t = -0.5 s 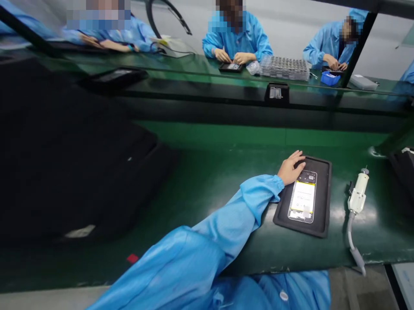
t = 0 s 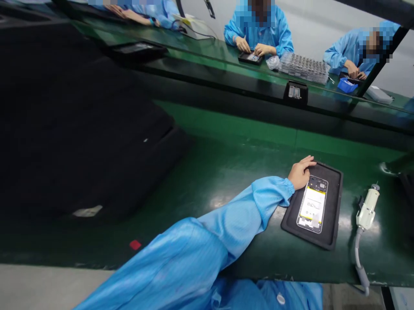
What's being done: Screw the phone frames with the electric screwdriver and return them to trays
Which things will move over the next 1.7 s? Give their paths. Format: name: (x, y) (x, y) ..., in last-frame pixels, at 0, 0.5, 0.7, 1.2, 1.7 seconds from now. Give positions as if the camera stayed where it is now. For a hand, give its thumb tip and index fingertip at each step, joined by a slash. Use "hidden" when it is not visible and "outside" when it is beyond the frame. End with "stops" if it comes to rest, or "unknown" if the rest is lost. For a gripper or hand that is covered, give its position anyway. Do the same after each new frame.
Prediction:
left hand: (305, 172)/(317, 165) (304, 174)/(312, 162) (300, 178)/(309, 166) stops

